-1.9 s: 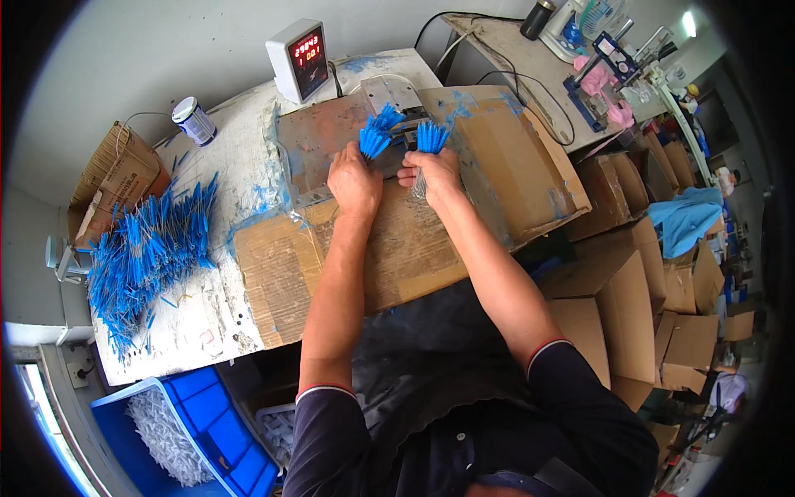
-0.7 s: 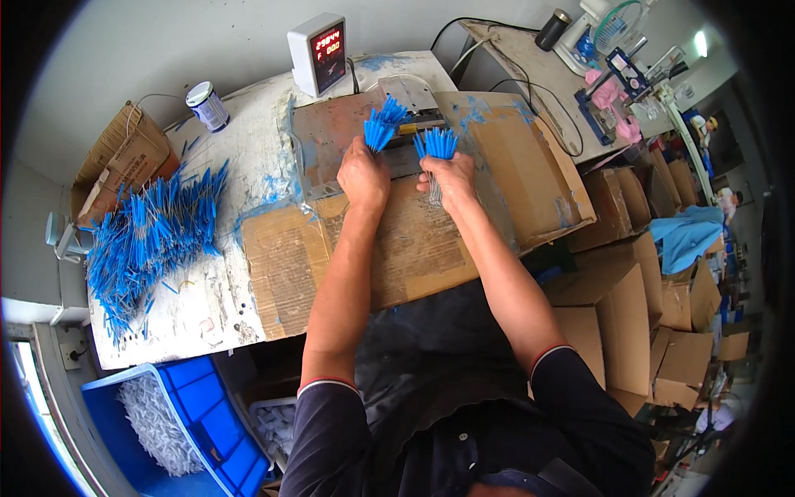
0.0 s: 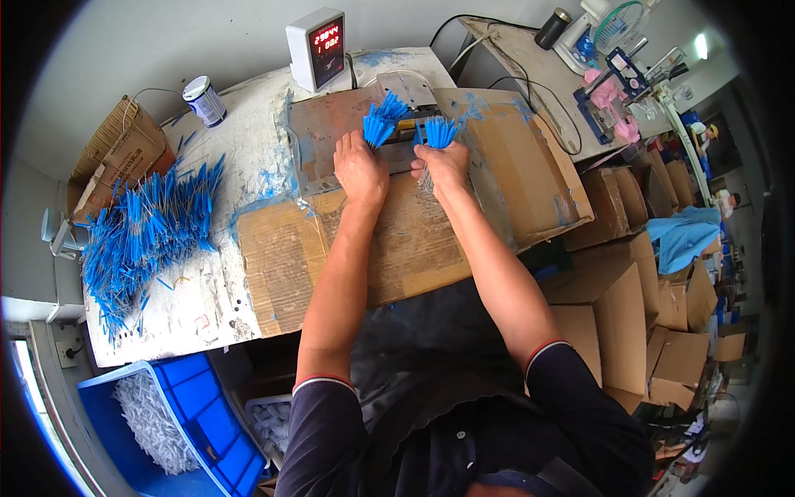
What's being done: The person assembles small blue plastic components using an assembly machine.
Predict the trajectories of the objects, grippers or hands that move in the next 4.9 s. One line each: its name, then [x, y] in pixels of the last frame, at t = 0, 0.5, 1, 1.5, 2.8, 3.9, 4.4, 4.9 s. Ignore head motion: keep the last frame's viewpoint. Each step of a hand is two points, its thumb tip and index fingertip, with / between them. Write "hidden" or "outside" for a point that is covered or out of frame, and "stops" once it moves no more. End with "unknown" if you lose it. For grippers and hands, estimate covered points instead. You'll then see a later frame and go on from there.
bunch of blue-tipped metal pins: [380, 124] [390, 128] [395, 132] [383, 124] [368, 121] [380, 128] [361, 121] [359, 119]

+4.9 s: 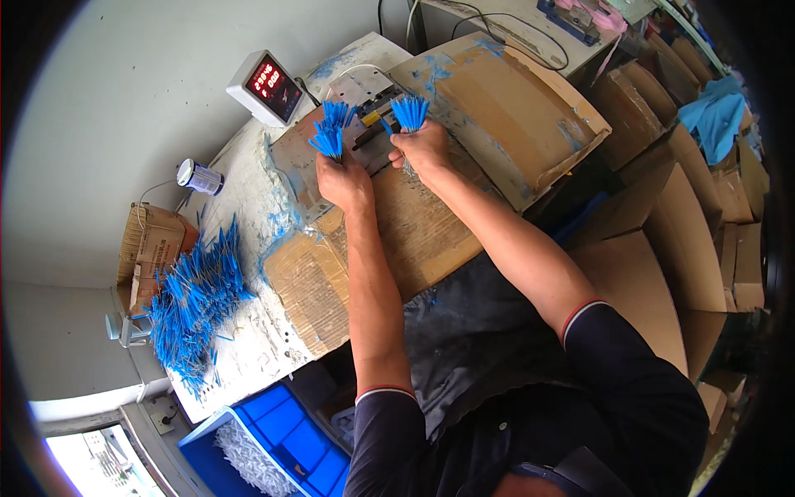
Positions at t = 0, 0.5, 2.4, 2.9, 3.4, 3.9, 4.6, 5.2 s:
bunch of blue-tipped metal pins: [330, 133] [352, 129] [337, 137] [351, 131] [327, 135] [329, 134] [333, 137] [324, 138]
bunch of blue-tipped metal pins: [410, 123] [416, 126] [387, 132] [400, 130] [388, 138] [402, 132] [409, 135] [425, 124]
left hand: [343, 144]/[334, 143] [357, 145]/[348, 152] [360, 149]/[347, 148] [355, 150]/[339, 142] [345, 141]/[348, 141] [353, 140]/[349, 135] [356, 141]/[351, 138] [346, 143]/[344, 143]
right hand: [395, 135]/[400, 135] [400, 133]/[403, 134] [386, 141]/[388, 142] [385, 147]/[391, 150] [379, 159]/[381, 158] [385, 147]/[386, 151] [391, 160]/[398, 157] [405, 140]/[412, 139]

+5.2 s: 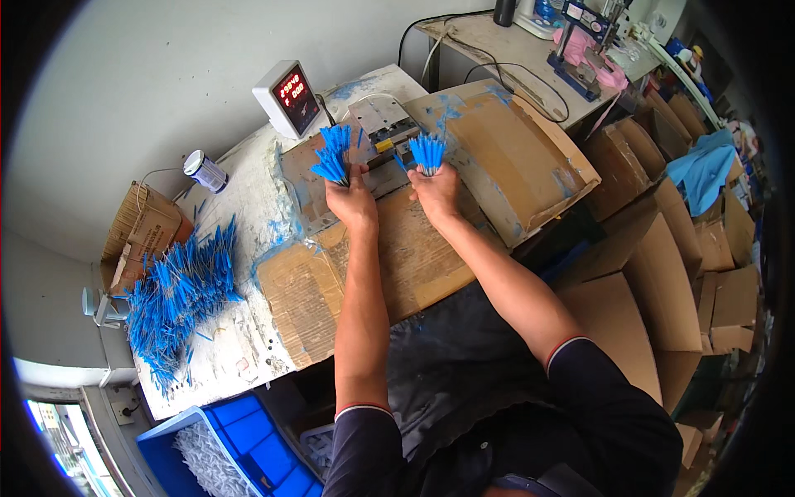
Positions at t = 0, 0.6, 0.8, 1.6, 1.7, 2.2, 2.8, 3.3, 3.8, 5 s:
bunch of blue-tipped metal pins: [334, 158] [335, 159] [332, 161] [364, 153] [365, 154] [370, 154] [356, 153] [372, 152] [376, 154] [365, 152]
left hand: [353, 166]/[352, 166] [353, 168]/[353, 168] [351, 168]/[349, 167] [366, 177]/[357, 172] [366, 179]/[358, 173] [364, 176]/[356, 172] [358, 177]/[349, 175] [369, 179]/[359, 175] stops

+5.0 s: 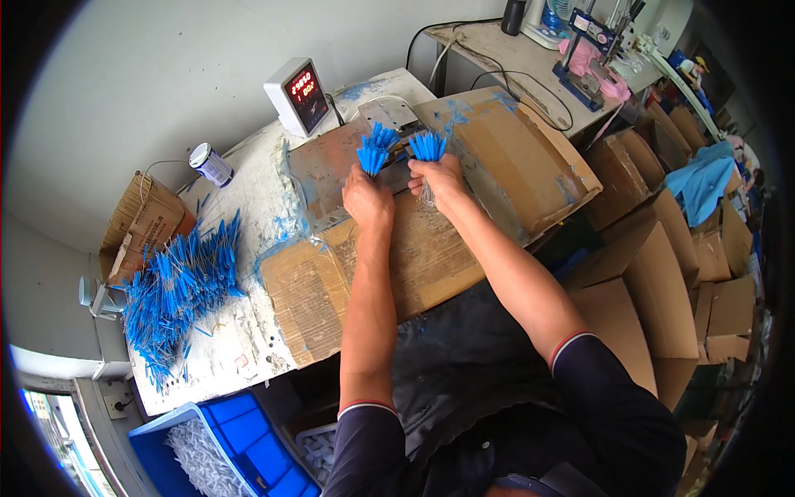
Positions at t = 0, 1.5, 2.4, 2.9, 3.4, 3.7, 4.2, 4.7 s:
bunch of blue-tipped metal pins: [375, 152] [375, 149] [339, 157] [342, 156] [367, 151] [356, 152] [302, 175] [324, 175]
bunch of blue-tipped metal pins: [427, 155] [414, 171] [427, 157] [427, 157] [434, 160] stops
left hand: [373, 178]/[365, 175] [379, 161]/[376, 162] [358, 162]/[359, 163] [357, 163]/[349, 163] [371, 166]/[359, 169] [368, 165]/[361, 165] [327, 173]/[330, 174] [342, 187]/[342, 183]
right hand: [411, 165]/[416, 165] [398, 180]/[401, 176] [409, 172]/[417, 168] [409, 170]/[415, 165] [415, 166]/[419, 166] stops

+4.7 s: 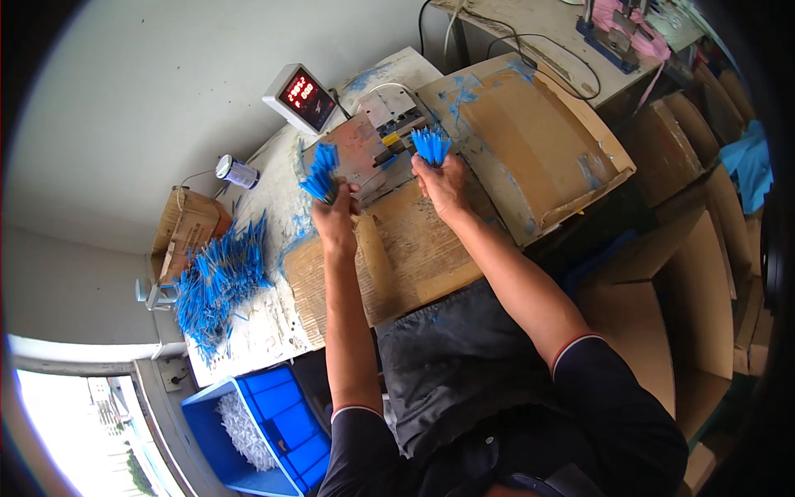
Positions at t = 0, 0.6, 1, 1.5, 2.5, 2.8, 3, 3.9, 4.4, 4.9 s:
bunch of blue-tipped metal pins: [322, 178] [376, 200] [383, 201] [379, 206] [356, 178] [364, 172] [371, 170] [376, 163] [376, 163] [389, 187]
bunch of blue-tipped metal pins: [432, 152] [406, 164] [410, 129] [445, 136] [450, 143] [451, 140] [452, 139] [458, 137] [458, 136] [445, 144]
left hand: [340, 187]/[341, 183] [394, 205]/[394, 202] [394, 208]/[391, 206] [394, 209]/[391, 207] [363, 192]/[352, 193] [374, 184]/[361, 187] [377, 181]/[364, 184] [366, 182]/[364, 175] [365, 179]/[363, 173] [377, 203]/[376, 189]
right hand: [411, 159]/[415, 161] [395, 171]/[392, 174] [392, 143]/[392, 148] [433, 144]/[436, 148] [438, 151]/[443, 152] [438, 150]/[443, 153] [440, 150]/[445, 153] [444, 148]/[447, 152] [443, 147]/[446, 150] [432, 152]/[429, 152]

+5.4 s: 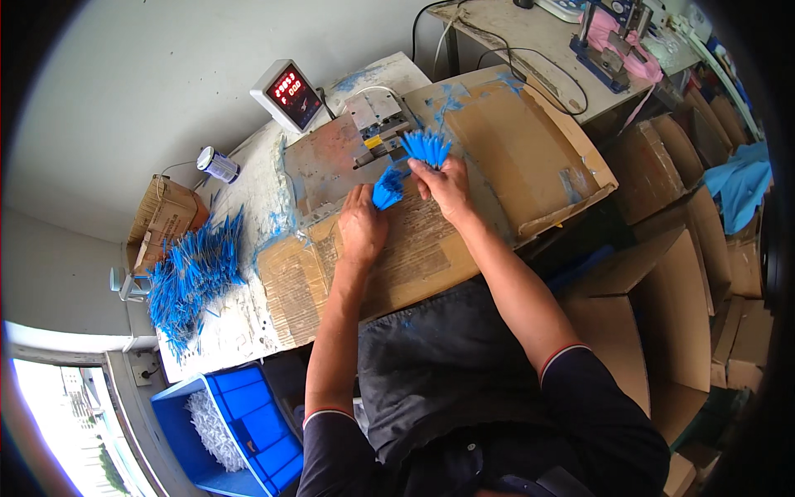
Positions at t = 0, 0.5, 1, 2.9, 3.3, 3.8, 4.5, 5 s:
bunch of blue-tipped metal pins: [388, 190] [350, 164] [367, 156] [360, 149] [370, 148] [378, 148] [359, 149] [332, 153]
bunch of blue-tipped metal pins: [429, 153] [430, 156] [424, 156] [418, 148] [423, 154] [430, 156] [411, 167] [420, 153]
left hand: [375, 207]/[375, 189] [376, 163]/[377, 167] [393, 156]/[394, 161] [355, 168]/[349, 162] [363, 169]/[359, 163] [368, 172]/[364, 164] [382, 152]/[381, 151] [352, 152]/[353, 153]
right hand: [412, 162]/[414, 169] [413, 165]/[412, 164] [408, 170]/[407, 171] [400, 162]/[405, 156] [404, 162]/[411, 159] [411, 164]/[417, 161] [393, 179]/[398, 173] [399, 166]/[407, 161]

